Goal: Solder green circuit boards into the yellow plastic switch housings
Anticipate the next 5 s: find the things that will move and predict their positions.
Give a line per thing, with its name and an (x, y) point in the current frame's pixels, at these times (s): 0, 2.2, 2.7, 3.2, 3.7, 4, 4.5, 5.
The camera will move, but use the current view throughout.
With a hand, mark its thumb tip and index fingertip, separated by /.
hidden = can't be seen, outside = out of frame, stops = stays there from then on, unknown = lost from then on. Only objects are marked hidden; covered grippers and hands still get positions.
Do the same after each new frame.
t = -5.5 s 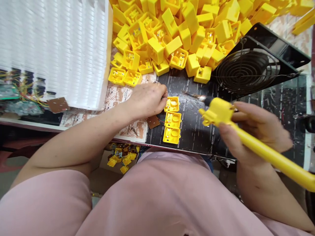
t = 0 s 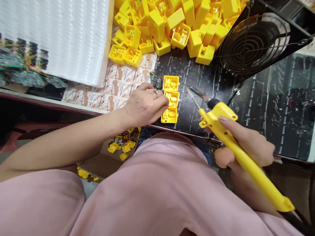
yellow soldering gun: (231, 141) hidden (255, 132) (243, 122) (213, 106) (200, 99) (200, 102) (196, 105)
yellow switch housing: (172, 99) (172, 99) (142, 124) hidden hidden hidden hidden hidden
yellow switch housing: (169, 115) (170, 115) (130, 140) hidden hidden hidden hidden hidden
yellow switch housing: (131, 36) (131, 36) (131, 36) (131, 36) (131, 36) (187, 106) (190, 111) (184, 111)
yellow switch housing: (133, 57) (133, 57) (133, 57) (133, 57) (133, 57) (133, 57) (171, 108) (165, 105)
yellow switch housing: hidden hidden hidden hidden (146, 86) (148, 87) (145, 85) (147, 94)
left hand: (167, 103)/(164, 108) (162, 111)/(163, 103) (144, 133)/(153, 114) (151, 53)/(147, 39) (155, 94)/(166, 84) (151, 94)/(159, 89) (165, 110)/(185, 101) (148, 85)/(153, 82)

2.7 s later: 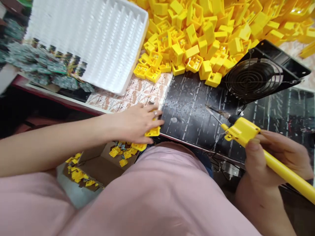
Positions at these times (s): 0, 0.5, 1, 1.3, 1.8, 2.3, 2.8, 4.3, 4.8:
yellow soldering gun: (258, 149) (247, 139) (220, 123) (208, 115) (209, 118) (205, 120) (191, 119) (216, 127) (216, 124)
yellow switch housing: (155, 59) (155, 59) (155, 59) (194, 119) (197, 124) (192, 124) hidden (192, 128) (192, 127)
yellow switch housing: (153, 75) (153, 75) (153, 75) (153, 75) (181, 120) (177, 117) (177, 119) (181, 121) (181, 121)
yellow switch housing: hidden hidden (162, 99) (163, 99) (161, 98) (161, 106) (160, 109) (167, 119) (167, 119)
left hand: (154, 140)/(163, 123) (168, 73)/(165, 62) (168, 106)/(178, 98) (165, 106)/(171, 102) (175, 121)/(194, 115) (164, 98)/(167, 95) (161, 115)/(165, 106) (89, 68)/(82, 69) (84, 35)/(75, 43)
right hand: (241, 137)/(268, 131) (228, 130)/(248, 122) unknown

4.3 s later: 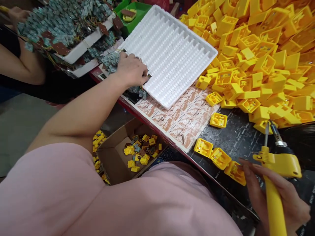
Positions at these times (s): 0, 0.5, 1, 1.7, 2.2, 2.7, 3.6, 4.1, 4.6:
yellow soldering gun: (273, 187) (278, 187) (272, 175) (260, 176) outside (284, 224) (283, 233) (287, 225) (292, 218)
yellow switch housing: (236, 172) (239, 172) (242, 172) (249, 173) stops
green wired circuit board: hidden (173, 75) (233, 152) (199, 147) hidden hidden hidden hidden hidden
left hand: (150, 78)/(144, 77) (175, 63)/(161, 65) (219, 130)/(211, 132) (230, 141)/(220, 146) (194, 140)/(191, 143) (197, 142)/(194, 144) stops
right hand: (242, 167)/(254, 159) (250, 169)/(264, 158) (230, 160)/(249, 160) (227, 167)/(238, 163) outside (249, 197)/(262, 200) (243, 202)/(257, 210) unknown

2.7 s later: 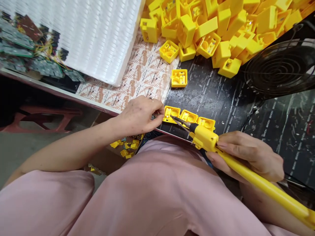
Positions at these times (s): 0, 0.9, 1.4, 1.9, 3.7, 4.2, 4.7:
yellow soldering gun: (231, 163) (233, 169) (238, 160) (242, 152) hidden hidden (250, 140)
left hand: (160, 113)/(160, 115) (162, 114)/(160, 114) (163, 115)/(161, 115) (160, 113)/(160, 115) (163, 101)/(166, 97) (55, 45)/(49, 49) outside/(51, 2)
right hand: (206, 149)/(214, 149) (204, 154)/(212, 158) unknown

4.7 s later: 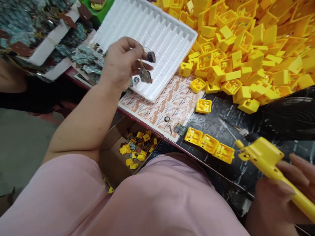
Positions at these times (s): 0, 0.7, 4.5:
yellow soldering gun: (276, 174) (280, 158) (289, 211)
green wired circuit board: (145, 75) (211, 128) hidden
left hand: (154, 51)/(141, 54) (234, 115)/(220, 114) (206, 132)/(196, 135)
right hand: (295, 173)/(308, 162) (240, 139)/(260, 136) (256, 186)/(268, 193)

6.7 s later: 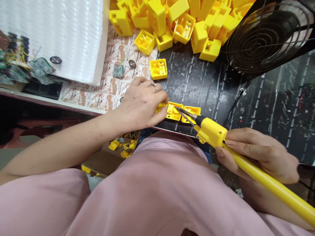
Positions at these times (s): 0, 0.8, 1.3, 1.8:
left hand: (165, 106)/(162, 105) (169, 102)/(161, 106) (167, 103)/(163, 106) (117, 47)/(113, 58)
right hand: (215, 143)/(225, 150) (214, 144)/(216, 149) unknown

